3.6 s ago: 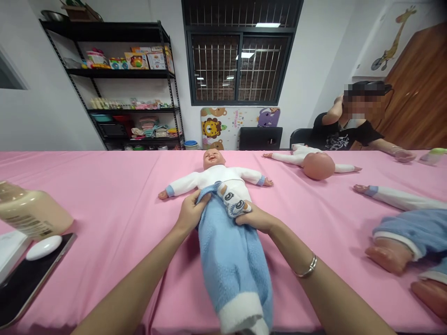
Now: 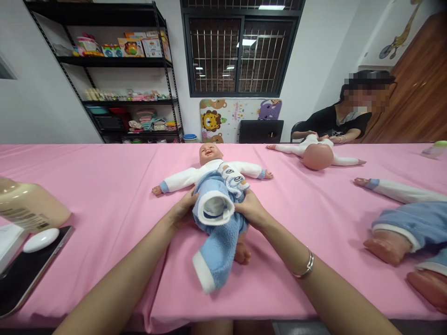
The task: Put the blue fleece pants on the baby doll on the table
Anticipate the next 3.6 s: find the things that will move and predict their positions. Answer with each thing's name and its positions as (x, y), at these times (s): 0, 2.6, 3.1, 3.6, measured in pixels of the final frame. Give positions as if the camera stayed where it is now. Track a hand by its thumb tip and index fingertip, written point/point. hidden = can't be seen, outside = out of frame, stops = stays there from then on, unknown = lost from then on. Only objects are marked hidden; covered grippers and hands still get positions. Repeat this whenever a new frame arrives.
blue fleece pants: (220, 223) (216, 220) (219, 217) (233, 208)
right hand: (223, 204)/(227, 182) (224, 206)/(223, 193) (234, 194)/(232, 190) (251, 177)/(242, 172)

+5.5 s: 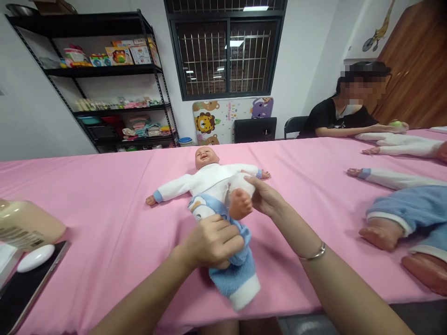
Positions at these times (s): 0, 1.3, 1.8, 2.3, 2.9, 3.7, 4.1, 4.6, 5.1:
blue fleece pants: (227, 249) (229, 219) (225, 220) (225, 217) (221, 223) (218, 218) (219, 214) (221, 208) (217, 212)
left hand: (229, 242)/(231, 249) (221, 187)/(222, 188) (222, 181)/(225, 179) (218, 195)/(212, 186) (207, 202)/(205, 194) (195, 198)/(196, 194) (199, 193)/(198, 193) (193, 191)/(199, 189) (186, 186)/(180, 192)
right hand: (243, 176)/(241, 171) (232, 190)/(228, 188) (231, 187)/(228, 191) (239, 191)/(236, 191) (228, 194)/(227, 196) (230, 193)/(232, 193) (233, 186)/(233, 188) (239, 182)/(237, 180) (235, 185)/(227, 185)

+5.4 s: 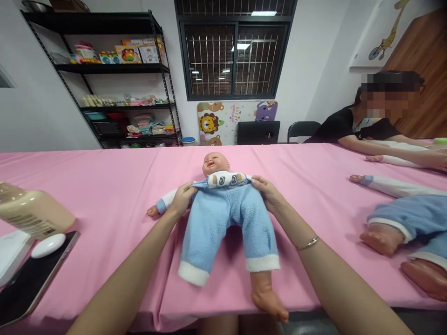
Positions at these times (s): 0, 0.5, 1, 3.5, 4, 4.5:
blue fleece pants: (228, 216) (229, 220) (230, 219) (237, 220) (234, 231) (233, 228)
left hand: (201, 186)/(200, 191) (201, 189)/(200, 186) (200, 185)/(195, 184) (206, 196)/(205, 183) (213, 195)/(207, 177) (212, 191)/(207, 177)
right hand: (252, 183)/(252, 179) (246, 183)/(249, 186) (246, 186)/(249, 184) (155, 219)/(155, 211) (200, 172)/(195, 158) (199, 172)/(206, 177)

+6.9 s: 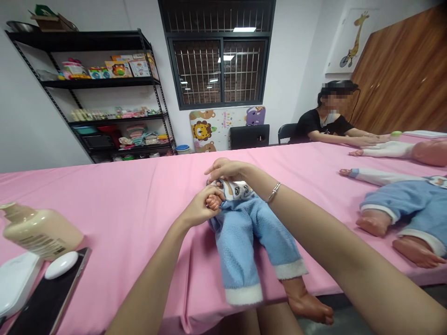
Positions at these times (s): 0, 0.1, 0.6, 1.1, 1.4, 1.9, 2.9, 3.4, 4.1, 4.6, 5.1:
blue fleece pants: hidden (247, 235) (236, 233) (242, 228) (240, 228) (238, 223) (238, 224) (231, 221) (245, 220) (231, 225) (233, 229)
baby doll in white outfit: (237, 209) (236, 210) (231, 206) (232, 202) (233, 199) (233, 199) (233, 199) (233, 199) (233, 199) (222, 199) (226, 199)
left hand: (219, 210)/(224, 201) (218, 211)/(223, 202) (188, 187)/(183, 182) unknown

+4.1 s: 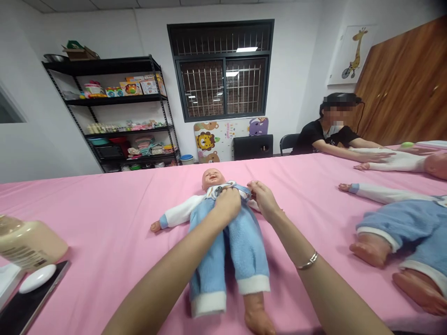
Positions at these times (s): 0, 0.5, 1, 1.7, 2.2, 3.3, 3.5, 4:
blue fleece pants: (228, 240) (216, 245) (217, 249) (216, 248) (215, 248) (214, 254) stops
baby doll in white outfit: (221, 214) (209, 215) (209, 217) (211, 218) (211, 217) (209, 221) (208, 220) (204, 220)
left hand: (234, 199)/(236, 198) (225, 197)/(216, 192) (230, 202)/(228, 184) (234, 203)/(238, 187) (227, 203)/(228, 199) (228, 211)/(226, 197) (227, 210)/(224, 203) (225, 215)/(229, 207)
right hand: (249, 184)/(247, 188) (247, 210)/(255, 198) (255, 189)/(261, 180) (241, 208)/(231, 191) (233, 206)/(233, 198) (230, 200)/(234, 202) (229, 195)/(233, 198) (225, 189)/(227, 190)

